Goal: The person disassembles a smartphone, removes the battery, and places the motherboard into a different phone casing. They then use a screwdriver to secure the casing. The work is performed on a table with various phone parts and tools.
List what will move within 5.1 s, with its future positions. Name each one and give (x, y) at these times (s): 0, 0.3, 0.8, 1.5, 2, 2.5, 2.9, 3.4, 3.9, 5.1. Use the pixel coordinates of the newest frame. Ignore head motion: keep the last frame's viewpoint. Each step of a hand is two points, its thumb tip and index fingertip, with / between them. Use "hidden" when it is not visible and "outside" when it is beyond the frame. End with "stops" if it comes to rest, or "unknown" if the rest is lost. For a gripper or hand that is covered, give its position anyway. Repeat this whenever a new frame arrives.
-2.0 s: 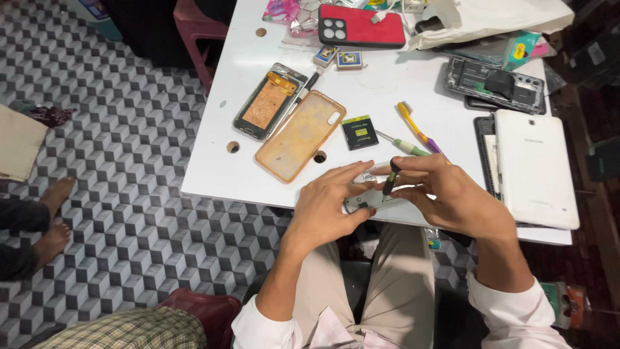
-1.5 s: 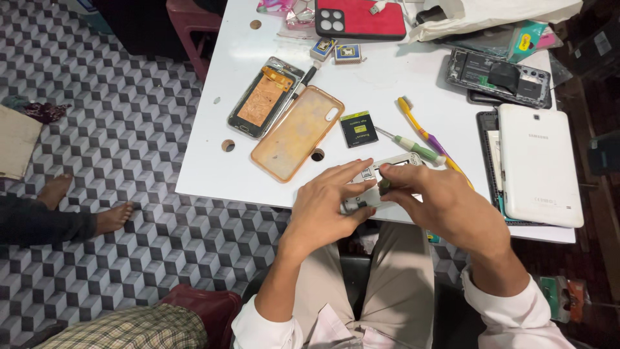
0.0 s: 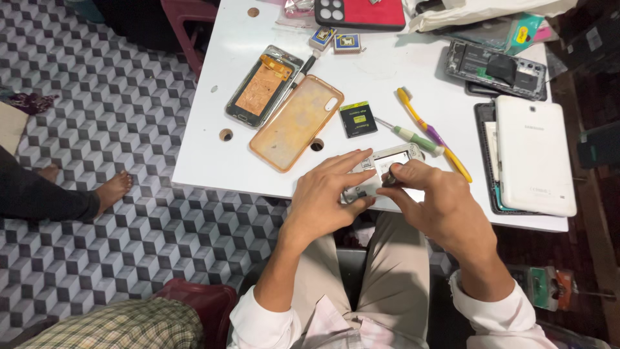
black and green screwdriver: (389, 177) (402, 178) (391, 166) (408, 165) (390, 170) (392, 162) (390, 178) (400, 175) (387, 170) (399, 165)
right hand: (383, 192)/(409, 169) (390, 186)/(427, 157) (391, 179)/(409, 148) (390, 177)/(435, 146) (389, 186)/(406, 153) (399, 185)/(406, 145) (391, 193)/(404, 164) (386, 185)/(423, 159) (392, 184)/(404, 153) (393, 181)/(421, 151)

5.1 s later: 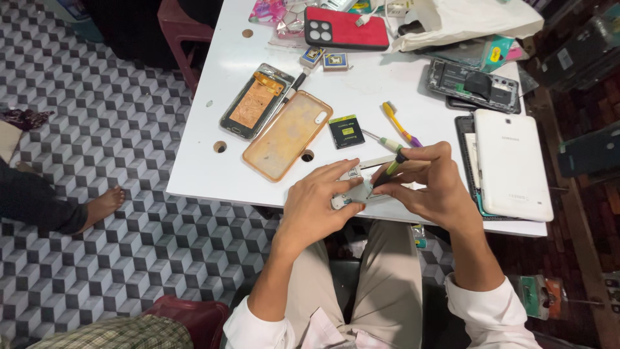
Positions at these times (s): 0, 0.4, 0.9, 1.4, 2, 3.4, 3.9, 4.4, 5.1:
black and green screwdriver: (387, 172) (376, 184) (379, 183) (376, 181) (377, 171) (381, 182) (376, 179) (386, 180) (479, 179)
right hand: (382, 187)/(407, 158) (378, 194)/(394, 172) (371, 196)/(399, 165) (376, 192)/(394, 173) (381, 191)/(387, 155) (379, 201)/(400, 165) (376, 193)/(394, 165) (376, 192)/(403, 166) (470, 195)/(502, 164)

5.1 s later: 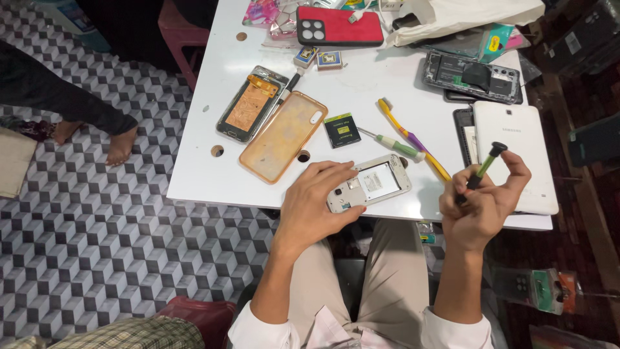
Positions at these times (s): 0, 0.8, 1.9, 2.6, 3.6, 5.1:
black and green screwdriver: (480, 174) (440, 157) (269, 124) (286, 115) (446, 147) (456, 149)
left hand: (360, 209)/(353, 173) (361, 209)/(354, 176) (360, 205)/(344, 189) (356, 204)/(347, 184) (361, 210)/(356, 181) (361, 208)/(356, 165)
right hand: (471, 190)/(502, 157) (422, 160)/(429, 155) (269, 135)/(270, 96) (283, 125)/(292, 83) (434, 147)/(476, 126) (447, 147)/(491, 127)

